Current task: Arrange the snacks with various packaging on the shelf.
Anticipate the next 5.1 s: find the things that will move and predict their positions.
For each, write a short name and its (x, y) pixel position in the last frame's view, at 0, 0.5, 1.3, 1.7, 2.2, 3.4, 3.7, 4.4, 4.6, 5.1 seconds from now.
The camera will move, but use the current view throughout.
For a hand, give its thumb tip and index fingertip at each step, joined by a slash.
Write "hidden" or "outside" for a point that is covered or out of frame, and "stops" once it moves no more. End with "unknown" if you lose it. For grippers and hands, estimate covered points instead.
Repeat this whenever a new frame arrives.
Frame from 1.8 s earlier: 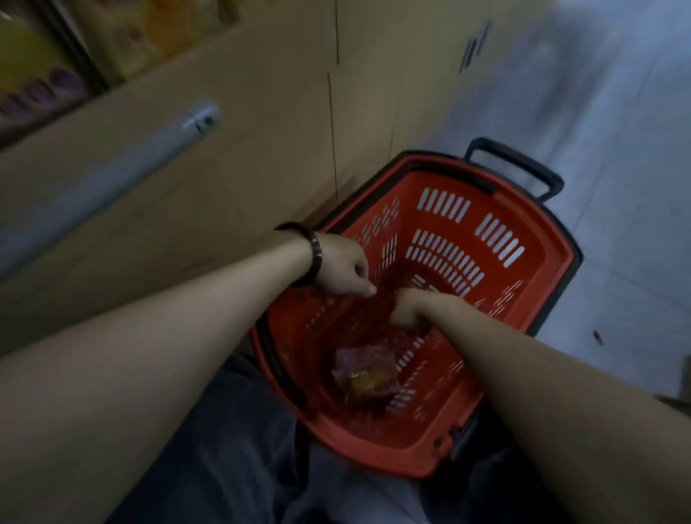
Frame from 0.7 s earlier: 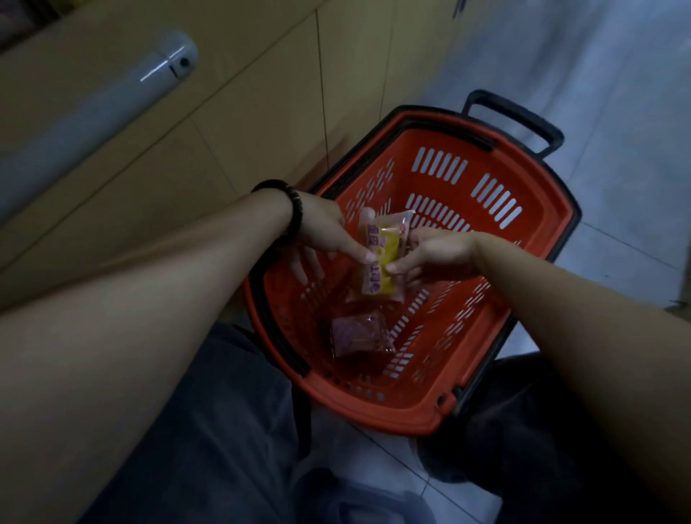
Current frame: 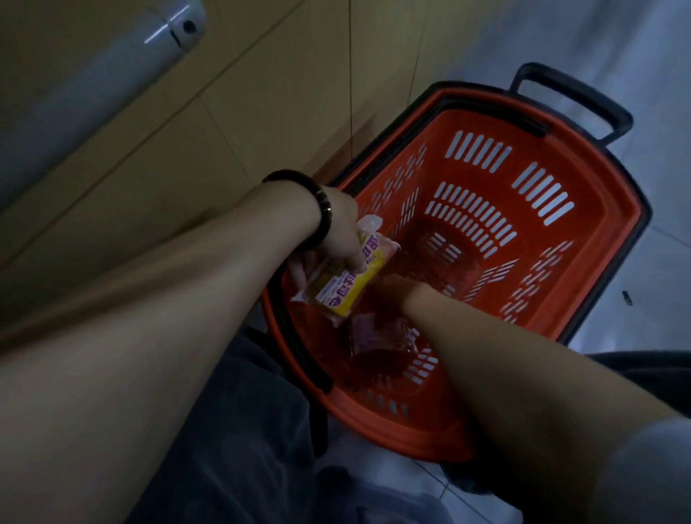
yellow toast roll packet: (345, 277) (330, 287) (295, 191) hidden hidden hidden hidden hidden hidden hidden
left hand: (363, 273)/(340, 254) (350, 270)/(323, 253) (303, 159)/(305, 175) unknown
right hand: (367, 309)/(365, 307) (373, 307)/(374, 303) (495, 89)/(474, 95) (397, 25)/outside unknown

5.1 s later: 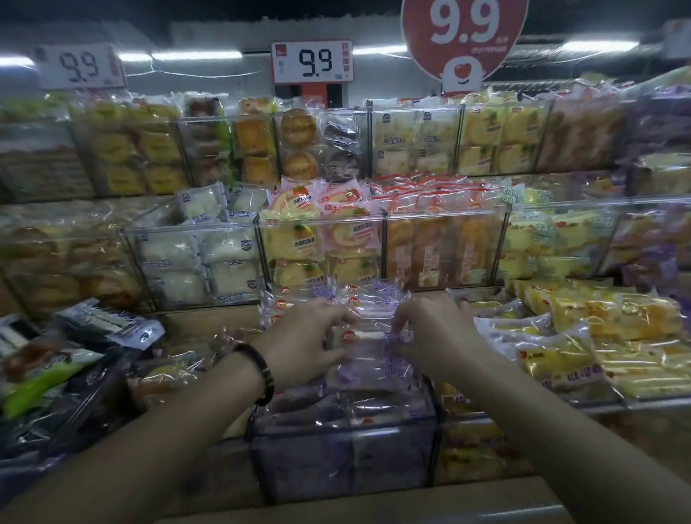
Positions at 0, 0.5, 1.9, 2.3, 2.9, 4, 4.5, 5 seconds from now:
left hand: (352, 354)/(358, 319) (287, 300)/(288, 284) (340, 289)/(353, 278) (339, 286)/(338, 273) (345, 276)/(343, 268) (360, 301)/(355, 292) (307, 313)/(311, 296) (305, 296)/(307, 290)
right hand: (387, 344)/(394, 325) (368, 290)/(374, 293) (386, 297)/(374, 292) (369, 299)/(362, 286) (379, 280)/(374, 274) (388, 303)/(381, 291) (349, 299)/(350, 291) (373, 285)/(364, 283)

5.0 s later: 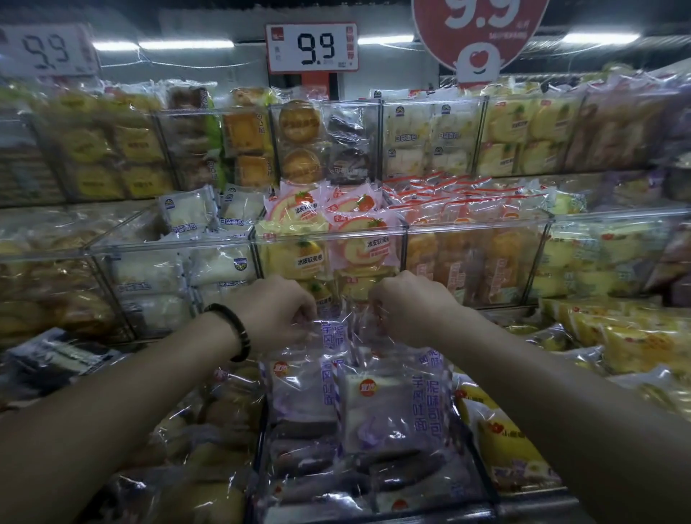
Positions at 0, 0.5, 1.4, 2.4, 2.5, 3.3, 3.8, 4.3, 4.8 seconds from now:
purple taro bread packet: (394, 408) (394, 408) (394, 408) (394, 408) (394, 408) (394, 408) (394, 408) (370, 399) (411, 362)
left hand: (311, 327)/(313, 320) (324, 346)/(318, 331) (297, 376)/(290, 340) (328, 353)/(322, 314) (358, 334)/(359, 319) (383, 342)/(376, 321) (377, 378)/(336, 377) (352, 451)/(302, 453) (293, 436)/(263, 431)
right hand: (394, 313)/(382, 310) (380, 326)/(383, 319) (307, 365)/(326, 346) (407, 357)/(398, 333) (414, 364)/(407, 340) (410, 356)/(407, 327) (409, 421)/(421, 373) (390, 430)/(389, 352) (333, 418)/(338, 356)

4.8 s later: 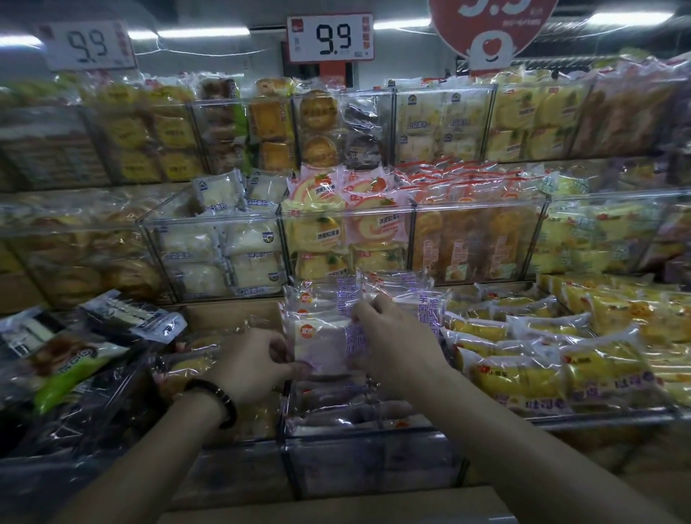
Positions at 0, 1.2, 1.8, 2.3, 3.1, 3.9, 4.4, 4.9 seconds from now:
purple taro bread packet: (327, 344) (351, 349) hidden hidden hidden hidden hidden hidden
left hand: (315, 374)/(291, 370) (483, 276)/(473, 274) (453, 293)/(459, 273) (457, 290)/(462, 275) (454, 309)/(458, 297) (481, 298)/(480, 291) (499, 314)/(495, 306) (498, 304)/(498, 294)
right hand: (348, 362)/(352, 313) (523, 275)/(526, 279) (492, 289)/(481, 279) (513, 288)/(495, 278) (489, 307)/(485, 305) (539, 298)/(523, 288) (547, 312)/(527, 299) (547, 303)/(537, 297)

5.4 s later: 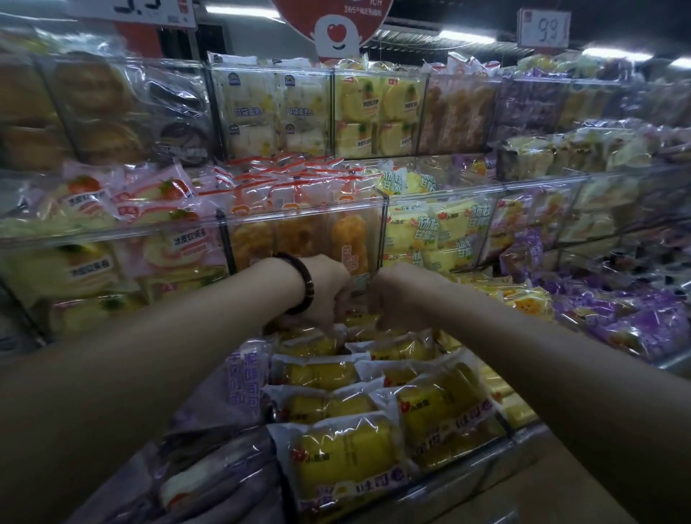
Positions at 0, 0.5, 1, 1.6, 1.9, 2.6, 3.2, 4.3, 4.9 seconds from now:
left hand: (336, 331)/(339, 316) (312, 375)/(308, 349) (306, 376)/(303, 345) (297, 365)/(303, 342) (311, 368)/(302, 339) (353, 349)/(360, 335) (352, 356)/(356, 328) (299, 387)/(269, 384) (316, 373)/(300, 364)
right hand: (380, 321)/(374, 310) (337, 366)/(337, 362) (348, 362)/(351, 360) (341, 350)/(332, 339) (377, 321)/(368, 313) (407, 348)/(386, 335) (395, 348)/(385, 330) (342, 371)/(322, 368) (372, 379)/(356, 347)

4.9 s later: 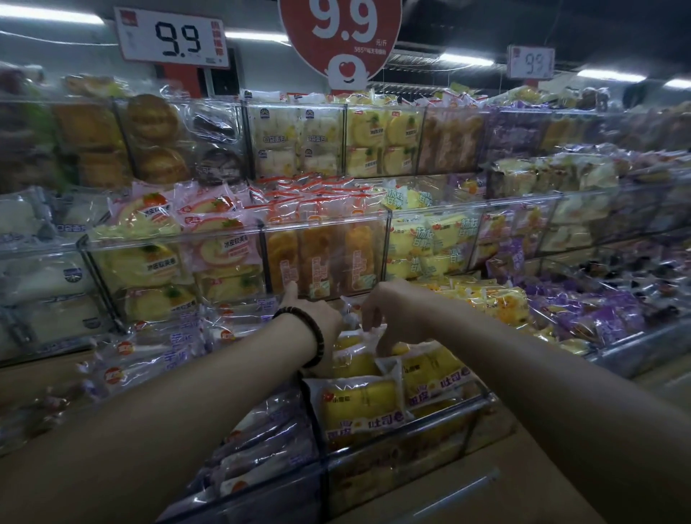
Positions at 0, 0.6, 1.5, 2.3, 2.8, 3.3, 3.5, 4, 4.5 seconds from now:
left hand: (335, 347)/(324, 337) (342, 355)/(314, 342) (398, 349)/(398, 324) (386, 346)/(383, 338) (436, 370)/(411, 352) (415, 383)/(391, 355) (410, 380)/(390, 355) (425, 385)/(411, 356) (438, 380)/(406, 353)
right hand: (379, 353)/(366, 329) (360, 353)/(364, 329) (444, 340)/(423, 341) (428, 345)/(420, 333) (468, 368)/(449, 335) (447, 369)/(433, 337) (443, 379)/(430, 346) (458, 376)/(442, 346) (452, 373)/(441, 344)

